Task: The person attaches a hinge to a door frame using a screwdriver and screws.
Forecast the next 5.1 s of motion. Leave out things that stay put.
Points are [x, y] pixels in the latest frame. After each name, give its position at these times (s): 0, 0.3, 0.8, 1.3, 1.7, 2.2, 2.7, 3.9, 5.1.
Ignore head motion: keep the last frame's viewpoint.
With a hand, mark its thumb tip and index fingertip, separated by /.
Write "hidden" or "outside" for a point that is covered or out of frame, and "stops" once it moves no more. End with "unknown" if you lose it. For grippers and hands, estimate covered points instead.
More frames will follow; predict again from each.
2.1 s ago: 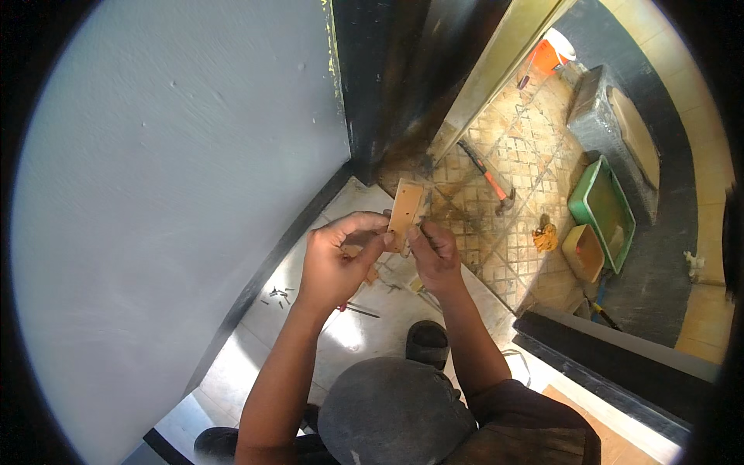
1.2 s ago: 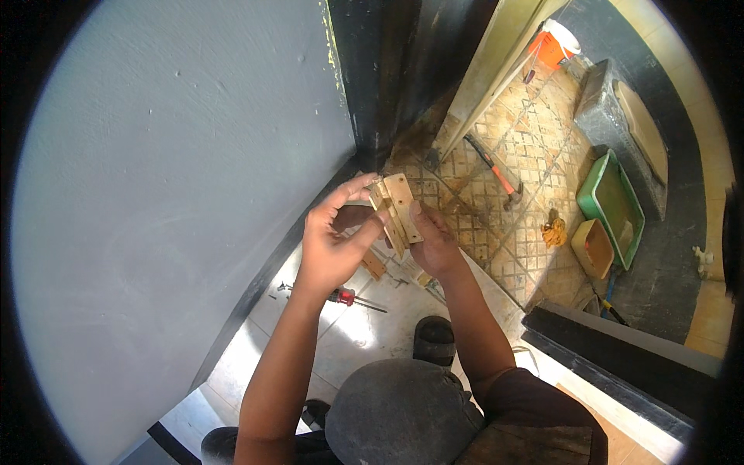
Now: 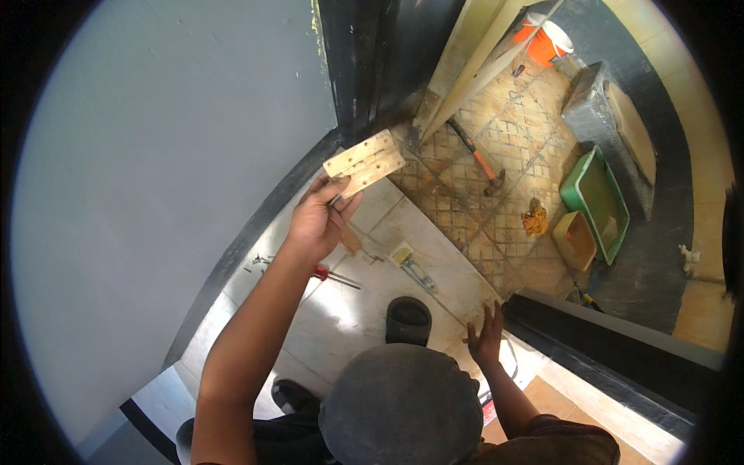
brass door hinge: [364, 164] [390, 179] [365, 172] [393, 139] [326, 272] [329, 260] [311, 245] [235, 250] [342, 207]
left hand: [343, 178]/[341, 170] [397, 206]/[392, 183] [395, 195]/[390, 181] [425, 159]/[419, 151] [320, 284]/[313, 278] [334, 269]/[334, 265] [311, 256]/[307, 244] [230, 252]/[241, 228] [382, 224]/[372, 200]
right hand: [471, 326]/[487, 306] [458, 348]/[472, 322] stops

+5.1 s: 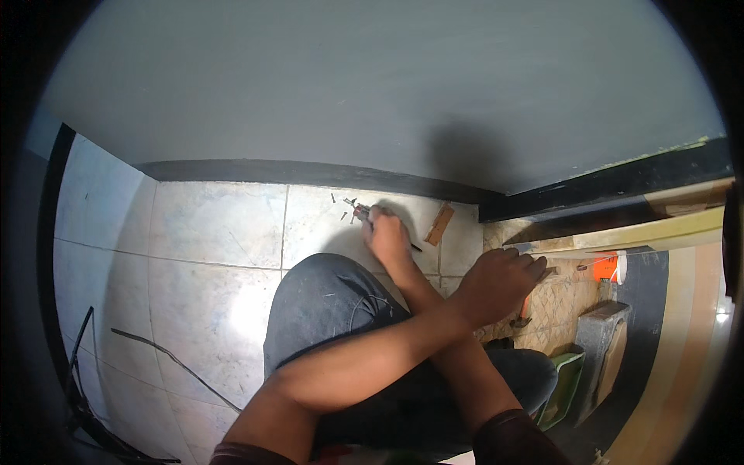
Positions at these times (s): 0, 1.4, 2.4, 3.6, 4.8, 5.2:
brass door hinge: [520, 249] [478, 206] [475, 196] [465, 207] [473, 234] [490, 233]
red and black screwdriver: [378, 221] [378, 221] [378, 221] [378, 221] [459, 272] [475, 274]
left hand: [539, 281]/[541, 263] [487, 206]/[474, 202] [484, 194]/[473, 189] [475, 201]/[463, 201] [484, 254]/[480, 251] [502, 255]/[496, 253]
right hand: [369, 222]/[373, 217] [424, 269]/[424, 263] [423, 306]/[456, 281] [429, 281]/[431, 276] [504, 239]/[502, 233] [523, 244]/[523, 235]

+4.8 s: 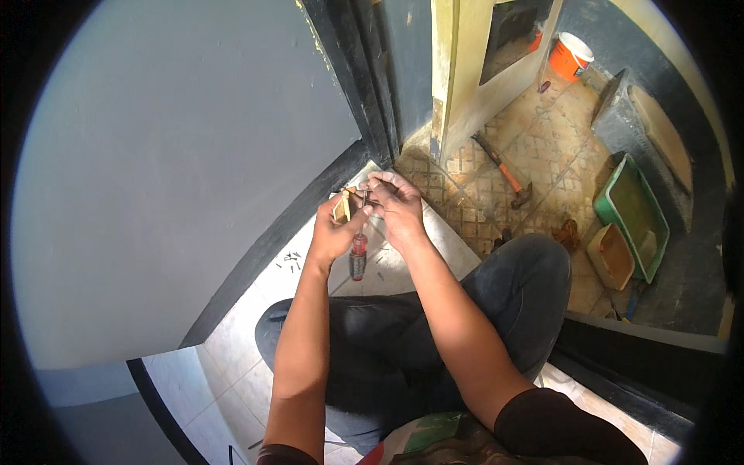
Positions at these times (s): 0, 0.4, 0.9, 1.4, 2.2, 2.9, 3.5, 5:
brass door hinge: [342, 207] [332, 202] [329, 201] [330, 203] [313, 189] [398, 196] [398, 134] [400, 93]
red and black screwdriver: [359, 243] [347, 240] [336, 242] [341, 250] [363, 222] [493, 113] [506, 145] [472, 166]
small metal screw: hidden [364, 179] [360, 180] [348, 170] [328, 153] [409, 54] [430, 95] [415, 163]
left hand: [370, 207]/[364, 209] [364, 201]/[358, 205] [362, 201]/[356, 203] [364, 201]/[355, 206] [346, 172]/[341, 180] [381, 156]/[391, 164] [383, 98]/[372, 105] [393, 69]/[394, 71]
right hand: [373, 179]/[370, 176] [367, 175]/[363, 168] [364, 175]/[363, 167] [360, 181]/[365, 162] [359, 259]/[365, 239] [488, 161]/[472, 134] [499, 184]/[493, 169] [472, 187]/[467, 179]

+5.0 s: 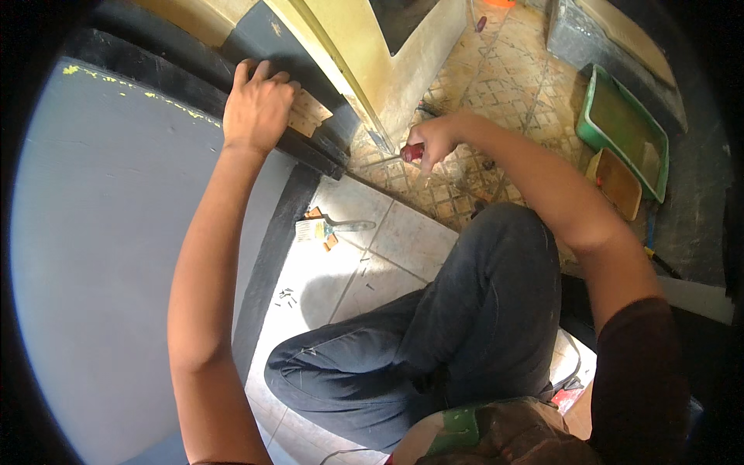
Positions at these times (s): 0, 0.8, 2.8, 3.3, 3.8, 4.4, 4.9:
red and black screwdriver: [412, 152] [375, 194] [332, 122] stops
small metal screw: [359, 167] [338, 215] hidden hidden hidden hidden hidden
left hand: [281, 92]/[288, 91] [295, 100]/[293, 94] [303, 111]/[305, 107] [307, 104]/[302, 104] [304, 109]/[309, 102] stops
right hand: [428, 168]/[421, 161] [381, 195]/[379, 195] [311, 135]/[311, 132] [306, 131]/[305, 126] stops

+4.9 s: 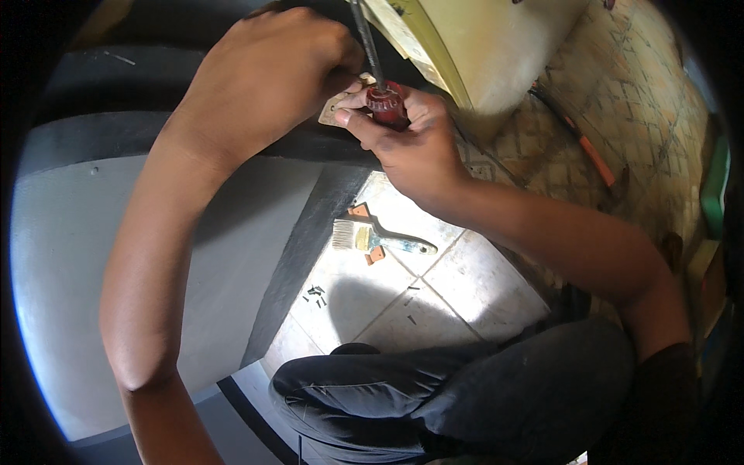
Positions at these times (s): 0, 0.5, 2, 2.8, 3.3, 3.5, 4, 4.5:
brass door hinge: [342, 102] [345, 99] [361, 98] [361, 104] [366, 102] [365, 103] [367, 101] [362, 105]
red and black screwdriver: [385, 100] [389, 98] [453, 155] [431, 170] [433, 159] [435, 156] [433, 158] [425, 168]
small metal screw: hidden outside [369, 69] [347, 113] [346, 112] [341, 110] [342, 109] [328, 106]
left hand: [343, 74]/[353, 59] [353, 72]/[349, 64] [327, 114]/[331, 89] [322, 116]/[330, 102] [323, 114]/[328, 106] [326, 113]/[332, 101] [330, 117]/[335, 101] [374, 181]/[368, 156]
right hand: [342, 112]/[345, 104] [340, 109]/[341, 106] [431, 176]/[451, 154] [433, 195]/[448, 168] [438, 180]/[451, 162] [441, 183]/[452, 142] [427, 189]/[445, 160] [425, 169]/[422, 178]

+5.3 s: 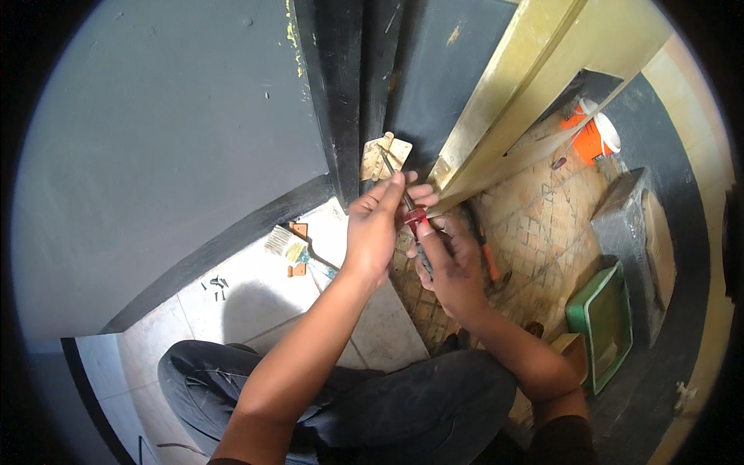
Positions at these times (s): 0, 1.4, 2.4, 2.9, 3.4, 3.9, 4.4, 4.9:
red and black screwdriver: [417, 220] [425, 212] [431, 206] [436, 199] [424, 214] stops
left hand: [404, 179]/[419, 183] [438, 213]/[442, 210] [432, 205]/[445, 202] [428, 211]/[444, 197] [404, 186]/[418, 177] [401, 187]/[416, 174] [407, 183]/[421, 184] [411, 182]/[428, 184]
right hand: [421, 228]/[419, 228] [458, 224]/[448, 232] [458, 235]/[455, 231] [484, 199]/[457, 237] [445, 238]/[442, 242] [424, 254]/[443, 225] [429, 243]/[429, 240] [434, 232]/[434, 232]

